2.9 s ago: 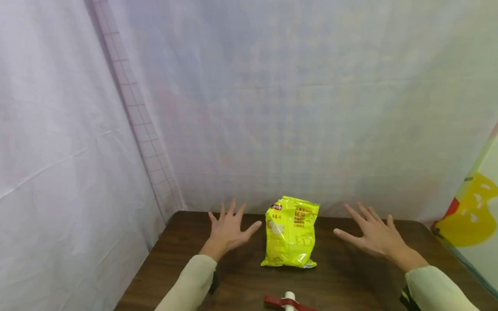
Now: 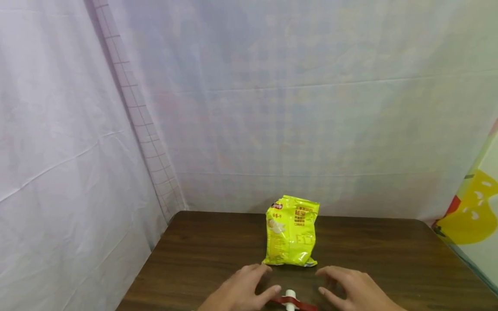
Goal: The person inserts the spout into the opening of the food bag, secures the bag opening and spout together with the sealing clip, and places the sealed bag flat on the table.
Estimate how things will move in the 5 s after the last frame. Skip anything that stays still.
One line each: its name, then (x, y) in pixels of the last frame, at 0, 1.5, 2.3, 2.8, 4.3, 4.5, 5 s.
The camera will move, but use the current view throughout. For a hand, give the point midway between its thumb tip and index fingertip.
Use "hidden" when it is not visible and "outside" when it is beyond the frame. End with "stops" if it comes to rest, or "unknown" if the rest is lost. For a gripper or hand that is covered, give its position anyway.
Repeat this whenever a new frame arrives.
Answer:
red sealing clip: (291, 301) (292, 302) (299, 304) stops
left hand: (283, 278) (282, 298) (300, 290) stops
right hand: (322, 280) (322, 304) (323, 301) (320, 293) (320, 298) (322, 301) (323, 303)

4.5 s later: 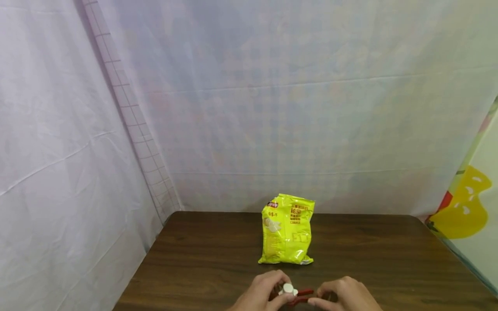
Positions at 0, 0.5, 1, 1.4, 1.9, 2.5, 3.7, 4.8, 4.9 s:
white plastic spout: (289, 291) (287, 289) (285, 286) (286, 288) (288, 288) (282, 282) (277, 277) (265, 254) (263, 250)
red sealing clip: (300, 296) (297, 298) (294, 300) (294, 304) (295, 299) (286, 295) stops
left hand: (298, 289) (297, 287) (296, 282) (296, 284) (298, 284) (293, 277) (286, 270) (272, 245) (270, 241)
right hand: (319, 298) (319, 301) (317, 300) (318, 302) (318, 308) outside (316, 294) (315, 263) (316, 261)

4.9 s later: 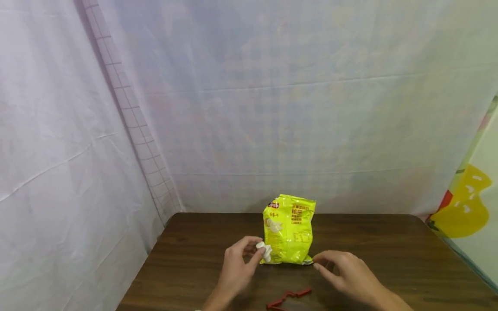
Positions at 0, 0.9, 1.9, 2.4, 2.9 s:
white plastic spout: (265, 251) (259, 232) (259, 216) (257, 211) (257, 209)
left hand: (271, 242) (265, 225) (265, 209) (263, 204) (261, 202)
right hand: (318, 261) (314, 237) (315, 216) (312, 202) (302, 195)

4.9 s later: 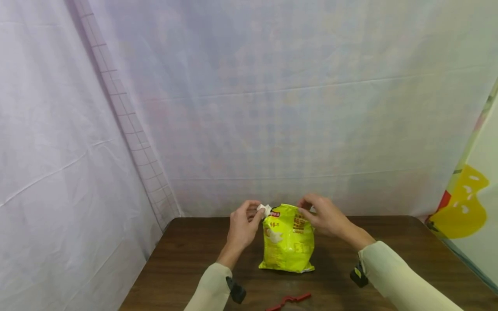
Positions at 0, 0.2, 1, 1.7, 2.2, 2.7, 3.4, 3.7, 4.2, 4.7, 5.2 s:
left hand: (270, 204) (271, 204) (273, 209) (273, 209) (275, 209) (276, 212) (276, 212) (276, 210) (270, 213) (268, 234) (271, 272)
right hand: (304, 209) (304, 210) (304, 209) (291, 205) (283, 210) (284, 214) stops

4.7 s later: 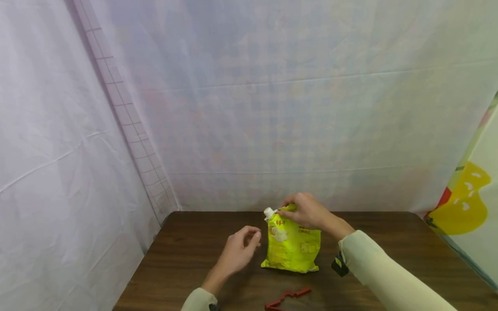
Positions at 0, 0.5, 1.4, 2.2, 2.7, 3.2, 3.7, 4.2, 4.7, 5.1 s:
red sealing clip: (286, 295) (286, 295) (286, 296) (282, 302) (272, 285) (263, 264) (254, 254) (248, 250) (253, 241) (256, 237)
left hand: (268, 230) (270, 268) (275, 303) (272, 302) (261, 285) (252, 270) (244, 264) (239, 259) (244, 250) (246, 244)

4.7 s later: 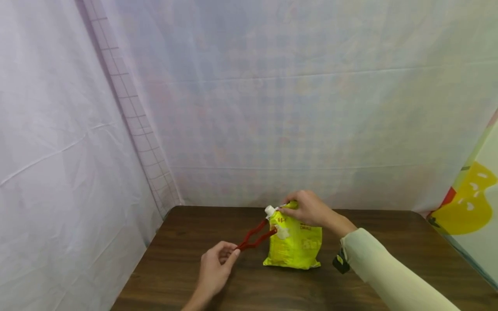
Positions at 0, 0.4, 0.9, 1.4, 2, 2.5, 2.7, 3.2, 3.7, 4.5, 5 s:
red sealing clip: (256, 237) (259, 233) (263, 230) (267, 229) (271, 228) (273, 226) (273, 226) (273, 223) (273, 223) (274, 219) (276, 216)
left hand: (246, 246) (249, 240) (253, 236) (257, 234) (261, 230) (263, 228) (263, 227) (265, 225) stops

